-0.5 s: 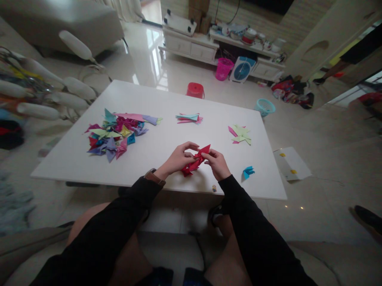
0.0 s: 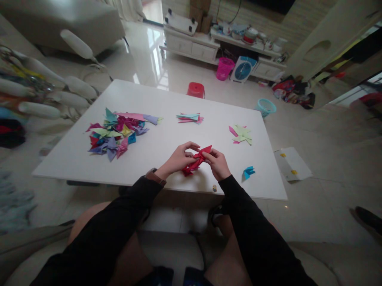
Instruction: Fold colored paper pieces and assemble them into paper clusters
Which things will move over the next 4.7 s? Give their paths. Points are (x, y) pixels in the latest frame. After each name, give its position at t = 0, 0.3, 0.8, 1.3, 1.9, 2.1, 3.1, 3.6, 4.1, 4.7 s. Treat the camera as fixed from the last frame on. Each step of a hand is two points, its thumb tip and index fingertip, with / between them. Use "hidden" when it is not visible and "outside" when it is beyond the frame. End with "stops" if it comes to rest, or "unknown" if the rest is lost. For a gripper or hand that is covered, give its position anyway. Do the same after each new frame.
red origami piece: (202, 156) (201, 157) (202, 158) (204, 157) (209, 160) (230, 154) (244, 168) (249, 169) stops
pink origami piece: (122, 146) (122, 146) (122, 146) (122, 146) (122, 146) (122, 146) (122, 146) (122, 146) (122, 145) (159, 142)
left hand: (197, 160)/(200, 149) (198, 159)/(200, 150) (199, 160)/(201, 154) (197, 155)/(199, 155) (198, 157)/(199, 152) (198, 157)/(199, 153) (193, 154)/(195, 152) (161, 143)/(164, 140) (123, 149)/(123, 146) (158, 140)/(160, 141)
right hand: (202, 152)/(204, 154) (202, 152)/(204, 154) (204, 151)/(207, 154) (210, 150)/(210, 151) (207, 155)/(208, 157) (229, 154)/(228, 155) (251, 168)/(251, 167) (225, 158)/(226, 155) (216, 156)/(215, 154) (213, 156)/(213, 157)

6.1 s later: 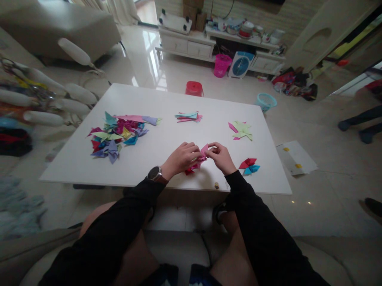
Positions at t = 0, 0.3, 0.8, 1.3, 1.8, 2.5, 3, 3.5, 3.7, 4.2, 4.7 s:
pink origami piece: (203, 153) (203, 153) (203, 155) (204, 157) (197, 151) stops
left hand: (200, 159)/(200, 158) (201, 160)/(201, 158) (201, 159)/(200, 158) (202, 160)/(200, 160) (199, 153)/(198, 153) stops
right hand: (204, 152)/(207, 149) (203, 151)/(208, 146) (204, 152)/(208, 147) (202, 154)/(207, 147) (209, 148)/(210, 147) (199, 155)/(198, 156) (200, 154)/(198, 157) (199, 152)/(198, 155) (199, 153)/(197, 155) (202, 156)/(199, 159) (206, 149)/(204, 150)

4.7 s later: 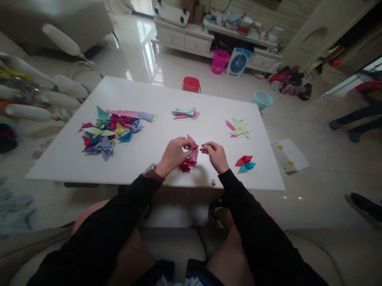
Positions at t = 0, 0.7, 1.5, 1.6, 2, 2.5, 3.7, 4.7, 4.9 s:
pink origami piece: (193, 148) (196, 146) (196, 148) (196, 148) (196, 151) (196, 147) (229, 150) (238, 160) (238, 160)
left hand: (194, 149)/(193, 149) (196, 150)/(196, 148) (196, 154)/(196, 148) (196, 154)/(196, 146) (197, 155)/(198, 149) (194, 151)/(193, 146) (189, 153)/(194, 149) (165, 145)/(166, 141) (138, 141)/(134, 136)
right hand: (203, 147)/(201, 147) (199, 150)/(200, 151) (199, 151)/(199, 152) (198, 151)/(199, 152) (196, 152)/(197, 152) (199, 150)/(199, 150) (232, 151)/(232, 152) (226, 152)/(227, 148) (217, 151)/(217, 149)

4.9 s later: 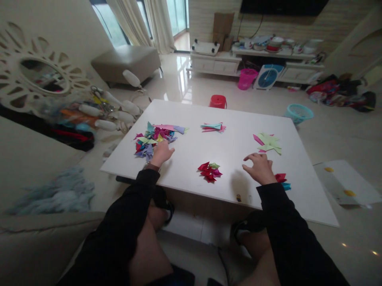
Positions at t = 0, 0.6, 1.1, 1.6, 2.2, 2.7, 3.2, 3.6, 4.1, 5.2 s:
blue origami piece: (165, 146) (165, 146) (213, 152) (228, 154) (223, 156) (223, 156) (222, 155) (222, 156) (222, 159) (220, 161)
left hand: (173, 149)/(170, 145) (168, 152)/(166, 149) (208, 154)/(210, 153) (226, 157)/(225, 154) (225, 158)/(225, 155) (225, 159)/(223, 155) (227, 158)/(223, 156) (224, 160)/(222, 158) (219, 164)/(220, 158) (219, 165)/(224, 162)
right hand: (244, 165)/(244, 162) (240, 164)/(240, 163) (237, 162)/(236, 161) (229, 157)/(231, 158) (229, 157)/(229, 157) (227, 160)/(224, 157) (227, 157)/(225, 157) (226, 156)/(225, 156) (221, 163)/(221, 158) (225, 166)/(221, 163)

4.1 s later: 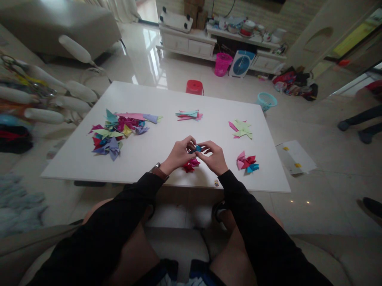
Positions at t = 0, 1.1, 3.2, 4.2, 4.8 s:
blue origami piece: (198, 149) (196, 151) (200, 160) stops
lavender origami piece: (114, 149) (114, 149) hidden (200, 142) (202, 144)
right hand: (197, 152)/(197, 147) (201, 155)/(197, 153) (206, 152)/(207, 153) (201, 148)/(202, 151) (201, 146)/(203, 151)

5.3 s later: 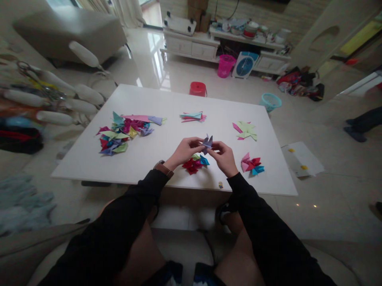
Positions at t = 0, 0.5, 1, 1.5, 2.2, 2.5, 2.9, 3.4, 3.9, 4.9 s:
lavender origami piece: (207, 145) (209, 146) (209, 146) (209, 148) (207, 150) (207, 151) (227, 151) (247, 171) stops
left hand: (207, 149)/(207, 144) (206, 150)/(208, 147) (207, 152)/(208, 145) (206, 151)/(209, 143) (208, 152)/(207, 144) (205, 154)/(206, 145) (199, 151)/(201, 144) (191, 148)/(193, 145) (182, 149)/(185, 147) (131, 149)/(127, 149)
right hand: (207, 149)/(208, 146) (209, 150)/(209, 147) (210, 151)/(209, 145) (211, 146)/(211, 148) (209, 149)/(209, 151) (211, 150)/(210, 152) (231, 153)/(229, 154) (252, 172)/(249, 170) (254, 164)/(248, 161) (218, 168)/(214, 168)

